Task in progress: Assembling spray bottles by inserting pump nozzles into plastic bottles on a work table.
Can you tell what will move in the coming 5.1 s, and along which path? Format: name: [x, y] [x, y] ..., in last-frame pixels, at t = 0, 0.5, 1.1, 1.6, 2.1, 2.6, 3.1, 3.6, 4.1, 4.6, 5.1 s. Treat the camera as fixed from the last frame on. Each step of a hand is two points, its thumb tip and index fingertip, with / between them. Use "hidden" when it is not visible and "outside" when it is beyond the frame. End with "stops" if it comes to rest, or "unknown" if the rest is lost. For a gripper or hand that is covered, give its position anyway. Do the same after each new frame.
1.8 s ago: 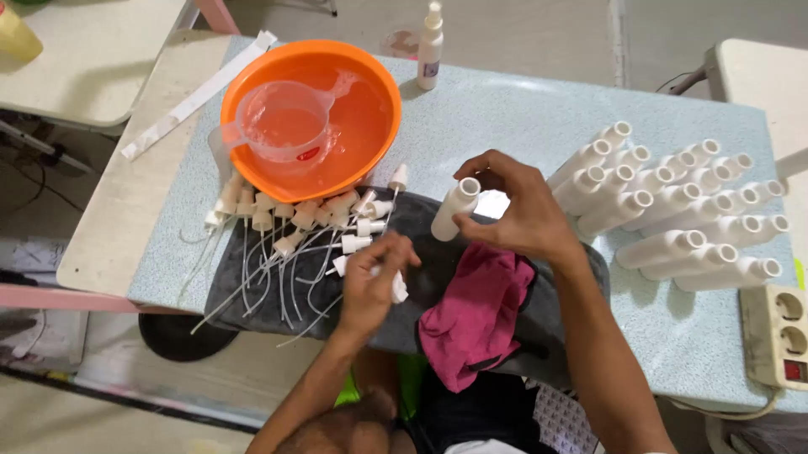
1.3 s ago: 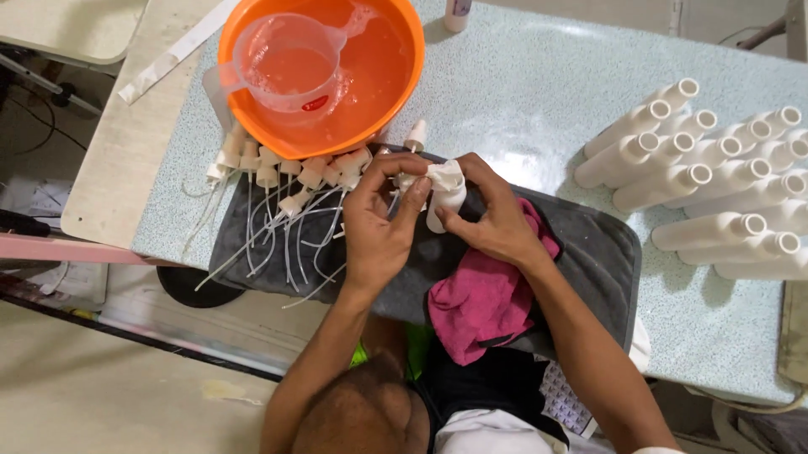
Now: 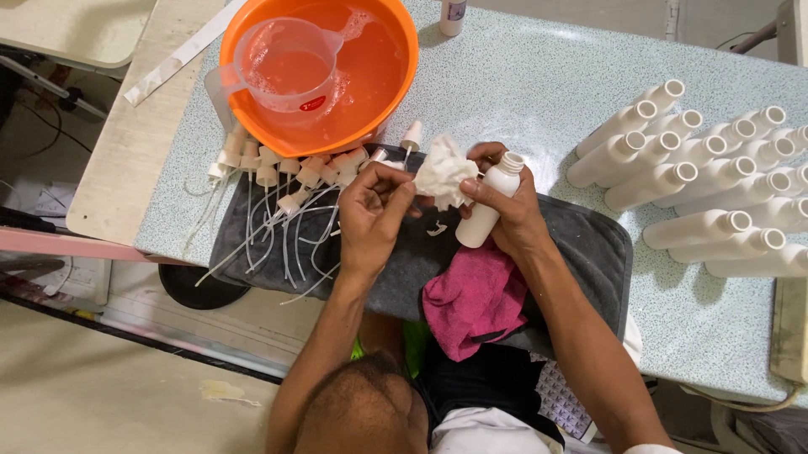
white plastic bottle: [490, 199] [490, 202] [512, 188] [495, 202] [484, 213] [486, 206] [437, 217] [441, 215] [458, 210] [493, 186] [505, 167]
crumpled white tissue: [444, 174] [430, 179] [461, 146] [442, 176] [434, 200] [415, 166] [461, 194] [445, 195] [446, 181] [410, 180] [420, 202]
left hand: [411, 184]/[412, 181] [413, 174]/[411, 160] [439, 246]/[440, 229] [434, 205]/[436, 197] [423, 199]/[425, 177] [421, 179]/[410, 150] [452, 203]/[460, 194] [447, 193]/[450, 191] [444, 178]/[451, 182] [406, 175]/[412, 178] [415, 192]/[429, 179]
right hand: [461, 182]/[469, 164] [457, 188]/[469, 177] [481, 166]/[494, 156] [464, 197]/[462, 174] [443, 216]/[439, 190] [444, 196]/[443, 176] [430, 232]/[448, 149] [434, 229]/[463, 138] [437, 220]/[468, 112] [457, 170]/[500, 110] [506, 163]/[500, 109]

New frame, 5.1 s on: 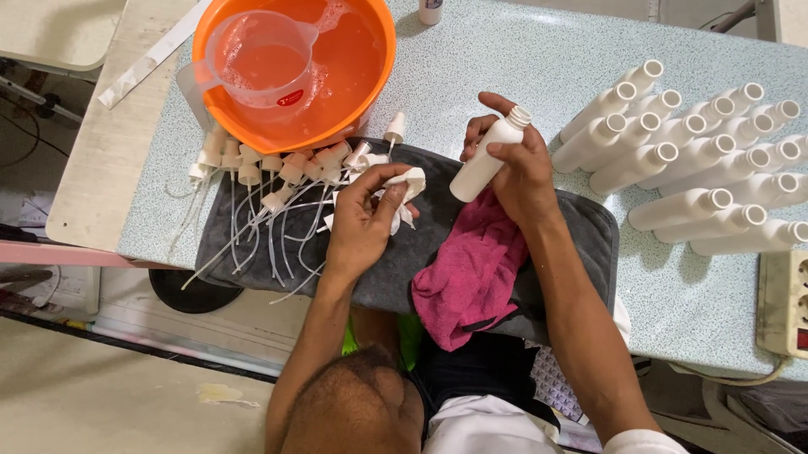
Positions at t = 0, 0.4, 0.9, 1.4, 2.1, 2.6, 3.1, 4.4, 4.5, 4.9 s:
white plastic bottle: [489, 155] [495, 161] [506, 161] [511, 171] [484, 144] [479, 142] [484, 131] [490, 123] stops
crumpled white tissue: [404, 194] [400, 195] [428, 208] [431, 226] [322, 203] [325, 252] [342, 258] [413, 196] [413, 200] [414, 180]
white spray pump nozzle with tube: [353, 231] [353, 231] [353, 231] [353, 231] [353, 231] [353, 231] [377, 243] [460, 168] stops
left hand: [398, 184]/[412, 171] [397, 181]/[411, 165] [429, 208]/[436, 195] [430, 231]/[440, 215] [323, 192]/[331, 184] [331, 258]/[323, 240] [352, 261]/[353, 259] [425, 198]/[434, 190] [430, 201]/[436, 194] [426, 178]/[427, 177]
right hand: [489, 151]/[481, 97] [483, 152]/[481, 113] [497, 153]/[493, 110] [493, 164]/[482, 124] [466, 150]/[474, 109] [465, 144]/[480, 113] [462, 140]/[496, 93] [456, 162]/[444, 157] [449, 165]/[445, 157] [440, 170]/[443, 158]

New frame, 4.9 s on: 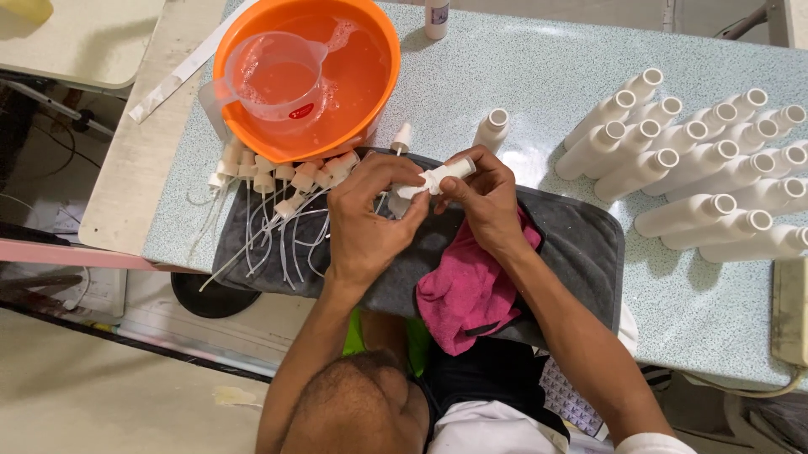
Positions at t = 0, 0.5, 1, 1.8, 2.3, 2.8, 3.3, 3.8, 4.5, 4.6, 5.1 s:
crumpled white tissue: [414, 188] [412, 183] [428, 202] [415, 197] [407, 194] [403, 192] [413, 195] [412, 195] [423, 211] [423, 209] [430, 214]
left hand: [426, 185]/[426, 185] [427, 187]/[417, 164] [434, 195]/[436, 195] [430, 196]/[427, 192] [430, 197]/[423, 189] [426, 194]/[419, 184] [432, 196]/[423, 187] [433, 197]/[421, 187] [432, 199]/[425, 168] [431, 196]/[425, 172] [444, 204]/[433, 199]
right hand: [442, 178]/[446, 166] [442, 180]/[450, 161] [444, 176]/[447, 175] [442, 179]/[445, 167] [435, 186]/[431, 163] [448, 180]/[431, 142] [442, 179]/[445, 163] [439, 183]/[443, 157] [430, 185]/[433, 158] [431, 185]/[436, 157] [458, 163]/[450, 145]

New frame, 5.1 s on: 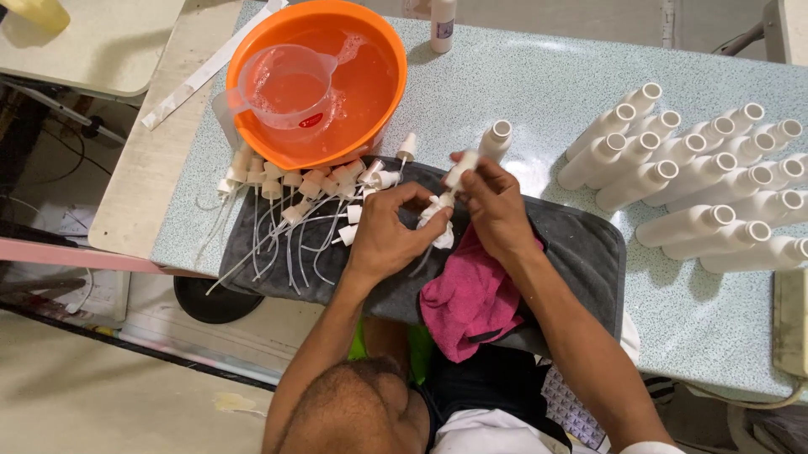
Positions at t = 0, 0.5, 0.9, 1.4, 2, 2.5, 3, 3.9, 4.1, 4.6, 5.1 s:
crumpled white tissue: [437, 221] [440, 227] [442, 226] [442, 236] [435, 236] [418, 228] [406, 225] [398, 207] [408, 198] [447, 201] [440, 192]
white spray pump nozzle with tube: [460, 173] [462, 175] [471, 178] [503, 166] [537, 147] [536, 143] [544, 141] [485, 189] [481, 186] [464, 185] [442, 200]
left hand: [451, 211]/[440, 207] [451, 200]/[455, 211] [462, 212]/[454, 221] [459, 232]/[451, 235] [450, 235]/[445, 235] [433, 228]/[423, 226] [421, 227]/[412, 224] [409, 190]/[408, 177] [413, 195]/[415, 174] [459, 198]/[454, 188] [436, 185]/[433, 172]
right hand: [464, 172]/[456, 154] [469, 172]/[449, 159] [467, 183]/[456, 163] [507, 167]/[491, 147] [551, 148]/[530, 127] [545, 144]/[530, 123] [554, 138]/[540, 118] [487, 213]/[482, 178] [486, 198]/[473, 177] [464, 198]/[453, 180] [445, 202]/[426, 196]

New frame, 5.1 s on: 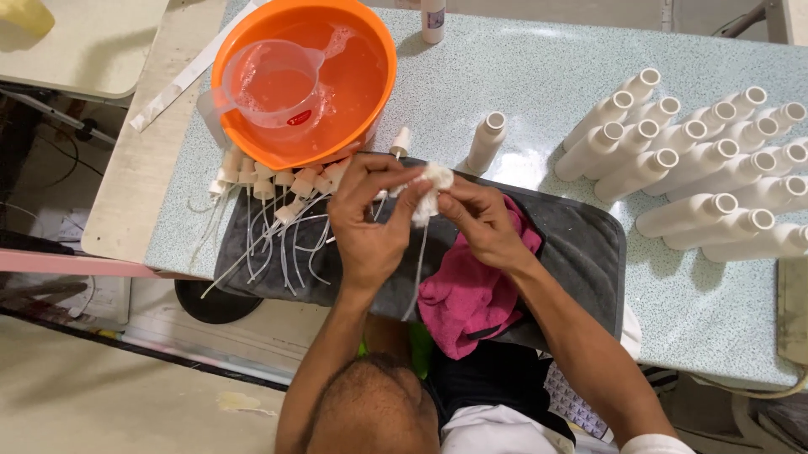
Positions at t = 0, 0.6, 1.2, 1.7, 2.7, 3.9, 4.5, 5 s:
crumpled white tissue: [428, 189] [425, 187] [408, 186] [427, 206] [419, 195] [416, 194] [426, 197] [395, 186]
white spray pump nozzle with tube: [432, 197] [433, 196] [435, 193] [431, 195] [430, 194] [435, 190] [441, 185] [439, 177]
left hand: [424, 183]/[420, 169] [421, 174]/[414, 163] [404, 178]/[395, 166] [428, 196]/[426, 193] [424, 188]/[418, 178] [407, 180]/[406, 172] [428, 197]/[419, 180] [393, 184]/[390, 165]
right hand: [434, 199]/[415, 193] [440, 193]/[415, 186] [451, 186]/[426, 166] [427, 217]/[424, 193] [423, 209]/[417, 180] [429, 211]/[428, 171] [431, 217]/[441, 178] [445, 189]/[434, 169]

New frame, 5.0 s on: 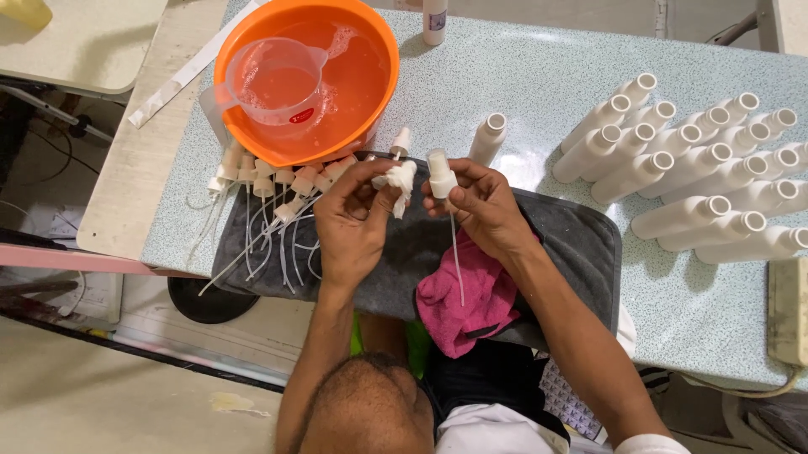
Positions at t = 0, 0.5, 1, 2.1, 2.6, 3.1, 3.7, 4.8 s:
crumpled white tissue: [398, 184] [425, 180] [400, 170] [388, 178] [393, 179] [387, 184] [386, 177] [393, 175]
white spray pump nozzle with tube: [441, 177] [434, 173] [422, 190] [423, 194] [415, 201] [417, 205] [433, 191] [424, 221]
left hand: [396, 182]/[394, 163] [434, 193]/[423, 162] [418, 175]/[410, 162] [394, 179]/[380, 167] [406, 177]/[397, 176] [411, 185]/[402, 179] [385, 173]/[378, 167] [400, 183]/[396, 232]
right hand: [447, 189]/[436, 169] [453, 177]/[435, 167] [416, 203]/[407, 182] [425, 206]/[412, 183] [411, 217]/[407, 184] [408, 226]/[425, 148] [428, 213]/[441, 135] [424, 232]/[446, 224]

